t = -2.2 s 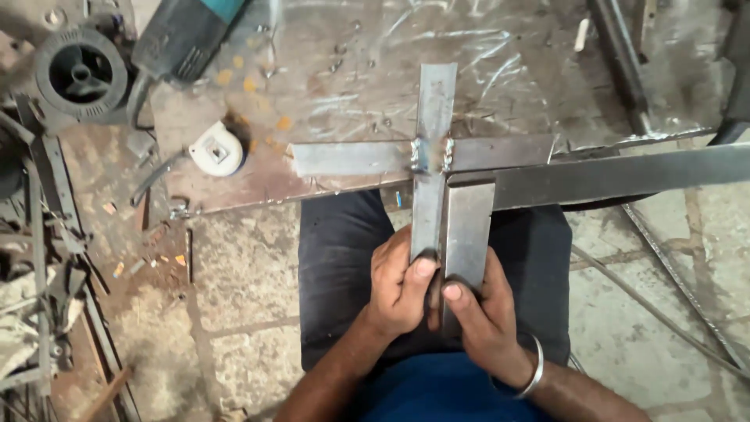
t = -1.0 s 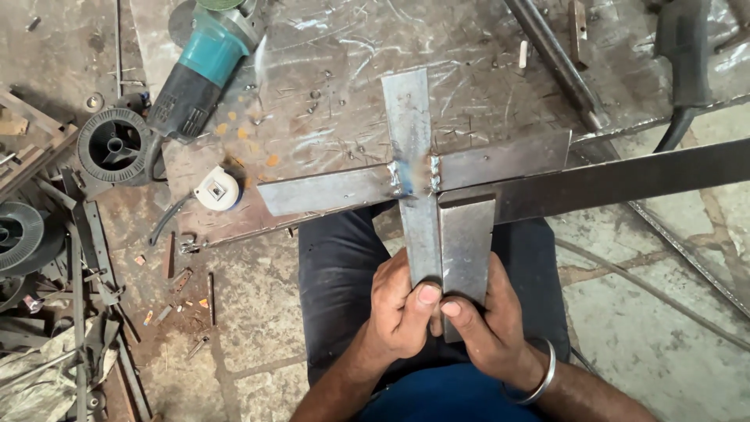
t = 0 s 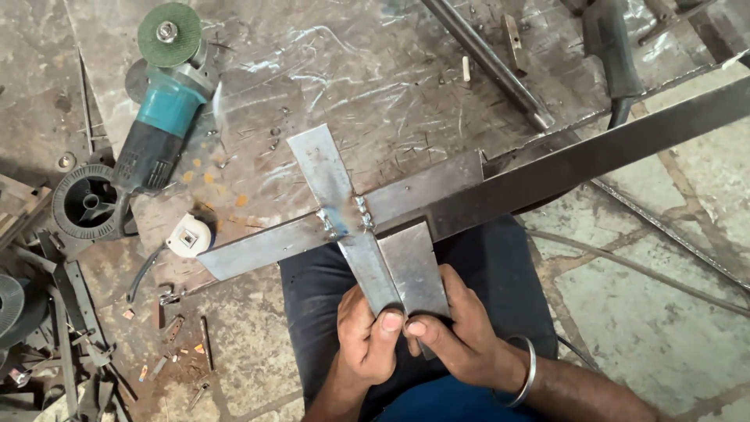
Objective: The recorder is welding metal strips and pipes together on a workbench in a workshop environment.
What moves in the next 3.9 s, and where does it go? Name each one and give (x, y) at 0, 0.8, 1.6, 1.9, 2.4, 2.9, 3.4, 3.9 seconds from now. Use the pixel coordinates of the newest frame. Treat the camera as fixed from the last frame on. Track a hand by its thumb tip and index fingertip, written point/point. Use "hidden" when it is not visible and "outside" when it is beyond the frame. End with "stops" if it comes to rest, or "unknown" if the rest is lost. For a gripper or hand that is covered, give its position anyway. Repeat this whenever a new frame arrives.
welded cross of flat metal strips: (346, 219) (348, 230) (352, 222) (343, 228) (341, 232) (313, 172) outside outside
steel try square: (480, 204) (481, 200) (479, 195) (473, 200) (468, 202) (525, 144) (600, 168) outside
left hand: (393, 313)/(401, 301) (401, 312)/(405, 299) (403, 306)/(408, 295) (399, 308)/(405, 298) (401, 309)/(406, 299) (327, 235)/(344, 246) (290, 17)/(328, 56) (327, 162)/(319, 158)
right hand: (415, 323)/(414, 295) (416, 325)/(411, 285) (424, 314)/(418, 267) (419, 316)/(414, 276) (415, 323)/(413, 287) (477, 252)/(476, 233) (550, 243)/(548, 243) (570, 110)/(594, 68)

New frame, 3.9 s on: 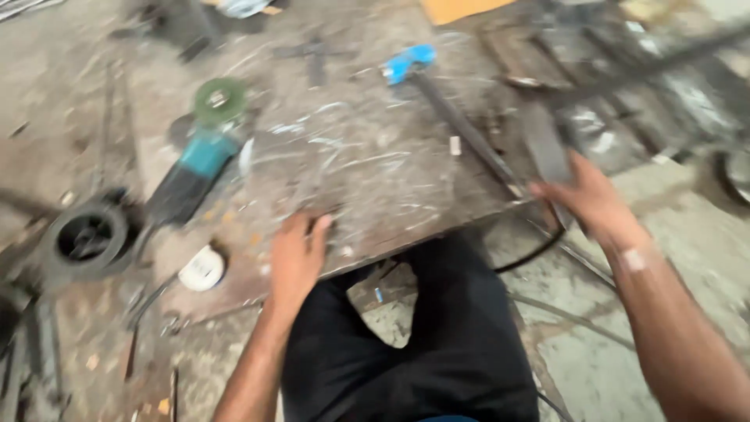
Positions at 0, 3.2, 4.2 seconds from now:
left hand: (331, 221)/(323, 218) outside outside
right hand: (535, 189)/(551, 158) (500, 361)/(503, 355) (481, 337)/(486, 332)

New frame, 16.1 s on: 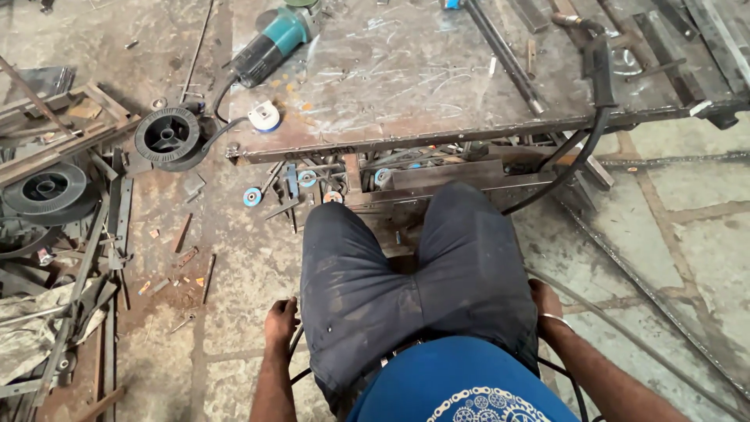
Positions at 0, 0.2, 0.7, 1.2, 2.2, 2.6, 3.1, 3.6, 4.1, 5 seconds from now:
right hand: (518, 287)/(525, 287) (520, 289)/(525, 289) (520, 288)/(525, 288) (519, 289)/(524, 288) (517, 289)/(523, 289) (519, 289)/(523, 289) (519, 287)/(524, 289) (519, 286)/(527, 290) (519, 286)/(524, 285) (510, 290)/(512, 301)

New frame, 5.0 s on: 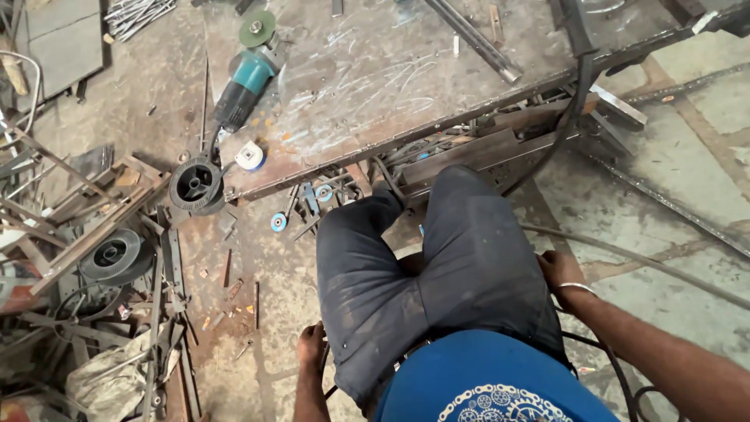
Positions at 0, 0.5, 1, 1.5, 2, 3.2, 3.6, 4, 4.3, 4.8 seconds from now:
right hand: (534, 255)/(541, 265) (538, 247)/(546, 250) (542, 253)/(549, 247) (543, 254)/(550, 248) (542, 255)/(547, 249) (536, 259)/(543, 254) (536, 262)/(543, 257) (536, 257)/(540, 253) (539, 257)/(545, 255) (548, 256)/(552, 257)

